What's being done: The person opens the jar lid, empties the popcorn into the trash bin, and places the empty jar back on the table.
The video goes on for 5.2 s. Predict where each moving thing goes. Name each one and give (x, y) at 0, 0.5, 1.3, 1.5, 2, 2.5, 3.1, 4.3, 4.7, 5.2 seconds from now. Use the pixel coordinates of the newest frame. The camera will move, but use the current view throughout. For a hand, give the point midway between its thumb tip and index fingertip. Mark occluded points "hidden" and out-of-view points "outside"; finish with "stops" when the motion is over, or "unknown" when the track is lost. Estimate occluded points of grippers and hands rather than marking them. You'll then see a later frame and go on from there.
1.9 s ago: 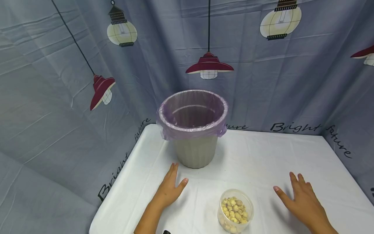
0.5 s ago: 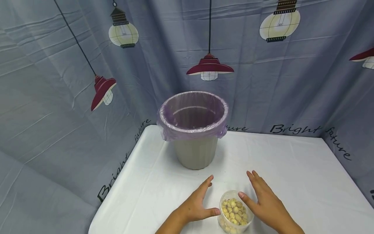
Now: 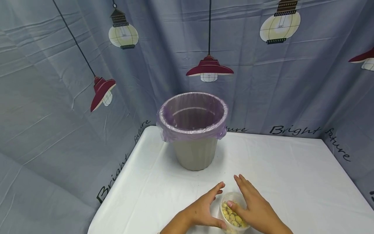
clear plastic jar: (234, 216) (231, 215) (229, 212) (228, 212) (216, 222) (220, 196) (212, 224) (223, 195) stops
clear round jar lid: (236, 209) (233, 207) (233, 205) (231, 202) (227, 217) (231, 194) (229, 220) (267, 195) (277, 196) (277, 196)
yellow popcorn: (233, 215) (231, 212) (230, 209) (228, 209) (218, 224) (218, 197) (214, 226) (221, 195) stops
left hand: (230, 203) (237, 212) (238, 209) (237, 208) (232, 220) (232, 197) (230, 223) (228, 191) stops
right hand: (235, 189) (229, 195) (226, 202) (226, 203) (222, 216) (234, 187) (227, 222) (269, 190) (279, 198) (279, 196)

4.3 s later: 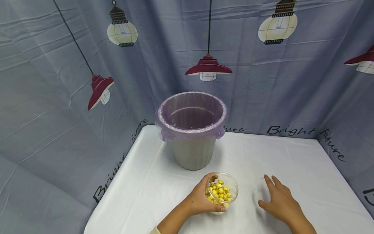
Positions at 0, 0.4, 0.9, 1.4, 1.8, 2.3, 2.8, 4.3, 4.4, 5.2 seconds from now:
clear plastic jar: (221, 194) (221, 194) (221, 194) (220, 196) (216, 196) (199, 190) (147, 154) (169, 102) stops
clear round jar lid: (264, 194) (274, 195) (273, 195) hidden hidden hidden hidden hidden hidden hidden
yellow popcorn: (219, 194) (219, 194) (219, 194) (217, 196) (214, 196) (198, 190) (148, 158) (183, 121) (186, 125) hidden
left hand: (226, 190) (226, 190) (226, 189) (224, 191) (221, 192) (203, 186) (151, 149) (179, 107) (179, 107) (184, 108)
right hand: (266, 189) (276, 197) (276, 195) (253, 139) (228, 115) (223, 113) stops

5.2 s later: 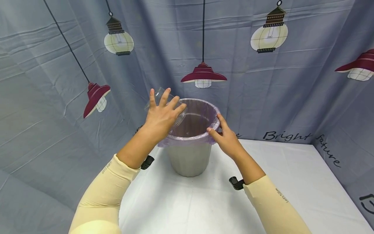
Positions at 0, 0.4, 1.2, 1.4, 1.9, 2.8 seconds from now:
clear plastic jar: (167, 108) (151, 111) (146, 157) (158, 169) (193, 197) (219, 206)
left hand: (180, 114) (163, 113) (150, 157) (162, 170) (195, 194) (222, 206)

